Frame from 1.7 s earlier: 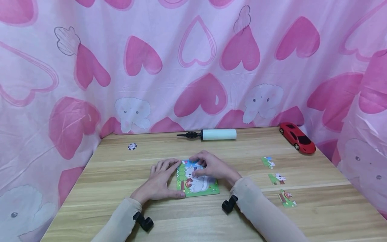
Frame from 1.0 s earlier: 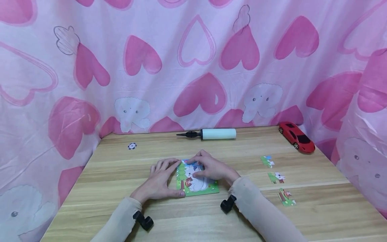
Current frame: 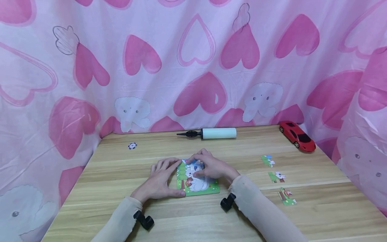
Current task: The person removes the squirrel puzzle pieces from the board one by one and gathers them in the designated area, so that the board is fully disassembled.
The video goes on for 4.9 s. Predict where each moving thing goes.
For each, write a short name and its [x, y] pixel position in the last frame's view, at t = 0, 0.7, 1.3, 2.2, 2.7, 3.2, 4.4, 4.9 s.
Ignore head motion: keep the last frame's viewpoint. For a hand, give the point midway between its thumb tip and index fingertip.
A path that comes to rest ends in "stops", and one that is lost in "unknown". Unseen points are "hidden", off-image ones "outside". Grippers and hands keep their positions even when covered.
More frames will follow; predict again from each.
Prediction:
blue sky puzzle piece: [194, 165] [194, 164] [194, 163] [200, 153] [214, 144] [238, 138] [248, 156] [247, 160]
right hand: [190, 170] [192, 168] [194, 165] [201, 153] [215, 145] [239, 140] [250, 158] [248, 161]

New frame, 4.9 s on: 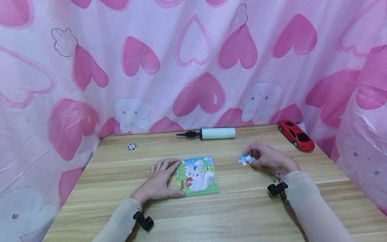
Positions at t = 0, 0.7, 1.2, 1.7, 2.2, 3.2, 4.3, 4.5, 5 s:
right hand: [248, 161] [248, 162] [247, 160] [240, 142] [223, 142] [200, 166] [195, 176] stops

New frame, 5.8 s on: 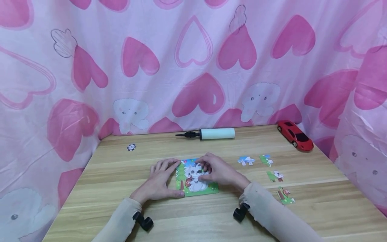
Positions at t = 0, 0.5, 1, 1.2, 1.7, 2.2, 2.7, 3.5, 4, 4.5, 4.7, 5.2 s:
squirrel face puzzle piece: [197, 172] [201, 167] [207, 153] [211, 149] [221, 142] [233, 141] [249, 154] [250, 175] stops
right hand: [197, 172] [200, 165] [209, 152] [213, 148] [223, 141] [235, 140] [252, 152] [252, 174] [252, 177] stops

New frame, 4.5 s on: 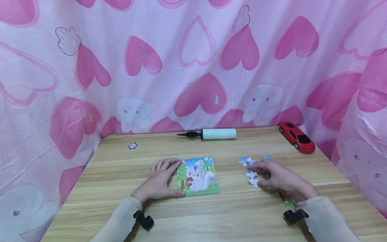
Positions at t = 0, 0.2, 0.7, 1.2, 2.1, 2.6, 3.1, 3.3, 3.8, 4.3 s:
right hand: [253, 178] [253, 178] [253, 178] [252, 162] [222, 143] [211, 153] [203, 168] [200, 172] [198, 180] [195, 187]

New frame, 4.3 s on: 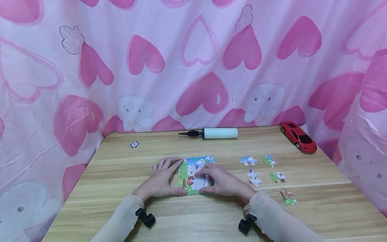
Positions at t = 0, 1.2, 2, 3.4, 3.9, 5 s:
white squirrel body puzzle piece: [200, 184] [199, 184] [204, 172] [238, 143] [254, 155] [263, 196]
right hand: [196, 185] [196, 186] [201, 173] [236, 145] [254, 157] [263, 197]

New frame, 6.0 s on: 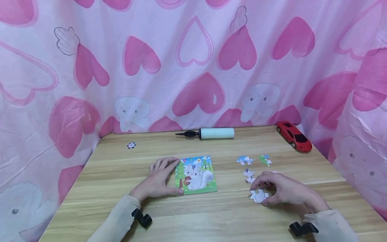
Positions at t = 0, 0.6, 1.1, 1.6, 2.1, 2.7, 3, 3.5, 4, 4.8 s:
right hand: [258, 198] [258, 197] [255, 180] [243, 157] [222, 146] [207, 144] [204, 150] [201, 161] [201, 166] [202, 169]

